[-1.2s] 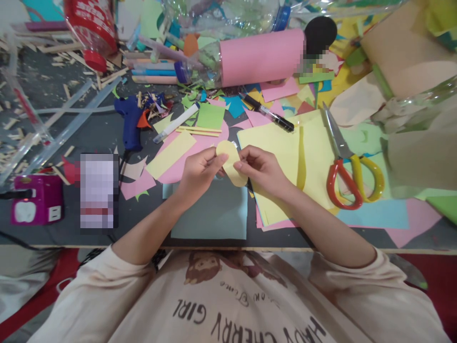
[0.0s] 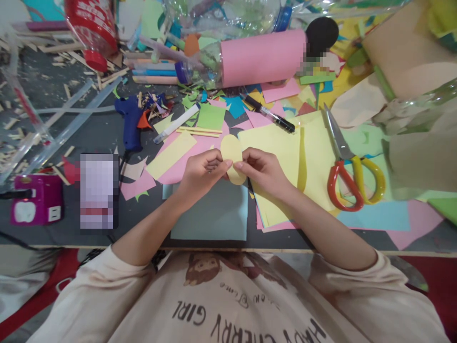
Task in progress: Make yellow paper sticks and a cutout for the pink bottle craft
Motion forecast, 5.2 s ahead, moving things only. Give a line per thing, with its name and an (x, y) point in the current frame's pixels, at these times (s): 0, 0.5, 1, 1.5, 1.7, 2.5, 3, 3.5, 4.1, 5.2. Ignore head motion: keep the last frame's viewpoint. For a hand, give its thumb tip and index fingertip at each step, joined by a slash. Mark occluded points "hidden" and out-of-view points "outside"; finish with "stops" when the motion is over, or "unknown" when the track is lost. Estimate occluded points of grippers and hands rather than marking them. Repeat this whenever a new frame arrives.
left hand: (239, 164)/(227, 171) (232, 158)/(226, 170) (233, 159)/(225, 170) (234, 163)/(224, 168) (233, 166)/(224, 170) (229, 162)/(223, 169) (231, 162)/(222, 170) (226, 155)/(218, 141) (228, 160)/(232, 143) (239, 164)/(229, 165)
right hand: (232, 164)/(243, 170) (229, 168)/(240, 173) (231, 165)/(241, 173) (236, 161)/(247, 172) (235, 163)/(247, 173) (236, 160)/(245, 167) (230, 167)/(240, 168) (236, 161)/(245, 166) (242, 153)/(247, 160) (237, 157)/(243, 165)

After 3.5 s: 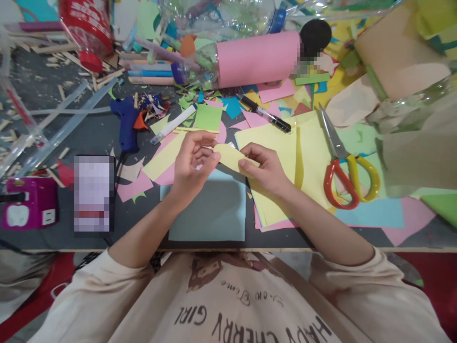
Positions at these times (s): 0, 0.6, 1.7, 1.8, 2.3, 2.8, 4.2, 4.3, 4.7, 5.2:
yellow paper cutout: (231, 157) (236, 152) (230, 159) (230, 159) (229, 159) (228, 160) (232, 160) (233, 162) (244, 156) (240, 158)
left hand: (223, 154)/(215, 141) (225, 160)/(230, 143) (237, 163)/(227, 165) (236, 163)/(227, 164) (237, 167)/(230, 168) (234, 169)/(227, 171) (228, 162)/(229, 155) (227, 164)/(236, 152) (239, 183)/(251, 148) (243, 190)/(250, 143)
right hand: (234, 161)/(243, 166) (239, 153)/(244, 160) (235, 156)/(241, 165) (235, 156)/(240, 164) (234, 157)/(239, 165) (232, 160)/(238, 167) (235, 157)/(240, 163) (236, 157)/(238, 163) (240, 158)/(242, 157) (240, 158)/(242, 163)

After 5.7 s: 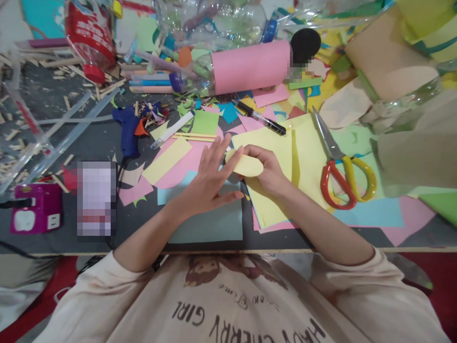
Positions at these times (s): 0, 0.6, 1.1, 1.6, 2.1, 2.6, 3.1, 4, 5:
yellow paper cutout: (244, 164) (235, 161) (228, 160) (225, 159) (228, 158) stops
left hand: (243, 203)/(244, 148) (231, 176)/(220, 148) (228, 169)/(219, 161) (228, 172)/(216, 152) (231, 167)/(224, 161) (228, 163)/(222, 163) (228, 161)/(222, 163) (228, 162)/(223, 164) (226, 165)/(223, 164)
right hand: (235, 165)/(238, 167) (238, 164)/(235, 163) (241, 163)/(239, 162) (229, 168)/(229, 164) (230, 166)/(232, 160) (230, 165)/(234, 163) (229, 166)/(235, 163) (227, 163)/(236, 169) (229, 165)/(237, 169)

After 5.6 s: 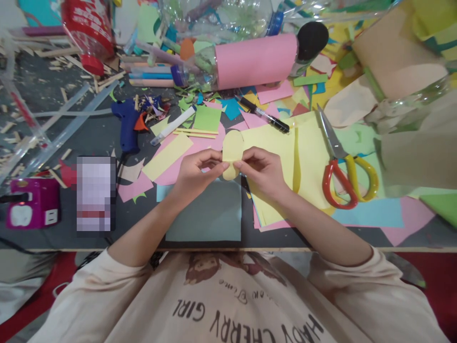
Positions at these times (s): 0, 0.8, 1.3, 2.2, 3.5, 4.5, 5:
left hand: (233, 164)/(225, 166) (235, 165)/(222, 168) (230, 162)/(220, 167) (233, 158)/(221, 168) (226, 161)/(222, 168) (232, 164)/(235, 153) (233, 164)/(238, 160)
right hand: (229, 165)/(240, 169) (229, 163)/(240, 168) (235, 157)/(238, 167) (228, 164)/(239, 169) (231, 163)/(238, 165) stops

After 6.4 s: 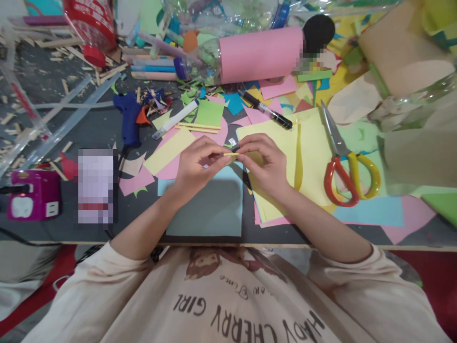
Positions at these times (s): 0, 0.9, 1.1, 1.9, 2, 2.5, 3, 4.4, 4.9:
yellow paper cutout: (231, 155) (230, 160) (229, 163) (231, 143) (232, 145) (234, 145) (236, 147) stops
left hand: (235, 156)/(232, 156) (232, 156)/(227, 165) (230, 160)/(227, 166) (221, 140)/(217, 141) (223, 140)/(219, 144) (224, 144)/(221, 146) (225, 145)/(223, 148) (228, 157)/(220, 145) (228, 157)/(226, 148)
right hand: (236, 153)/(235, 158) (233, 157)/(233, 164) (232, 158)/(234, 166) (240, 152)/(239, 162) (242, 152)/(241, 160) (244, 149)/(251, 147) (243, 147)/(250, 144) (235, 159)/(233, 152) (238, 154)/(238, 157)

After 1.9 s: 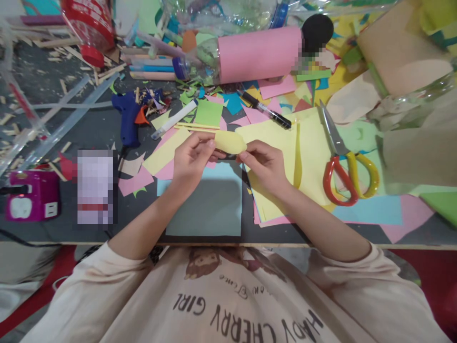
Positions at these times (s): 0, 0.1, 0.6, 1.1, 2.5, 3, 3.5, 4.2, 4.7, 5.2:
yellow paper cutout: (230, 143) (231, 145) (233, 145) (235, 147) (234, 149) (234, 150) (232, 149) (229, 152) stops
left hand: (220, 140)/(216, 141) (222, 140)/(218, 144) (223, 144)/(220, 146) (224, 145)/(222, 148) (227, 157)/(219, 145) (227, 157)/(225, 148) (226, 156)/(227, 156) (234, 157)/(228, 152) (231, 160)/(233, 145) (228, 161)/(234, 139)
right hand: (239, 152)/(238, 162) (241, 151)/(240, 160) (243, 149)/(250, 147) (242, 147)/(249, 144) (234, 159)/(232, 152) (237, 153)/(238, 157) (239, 157)/(234, 159) stops

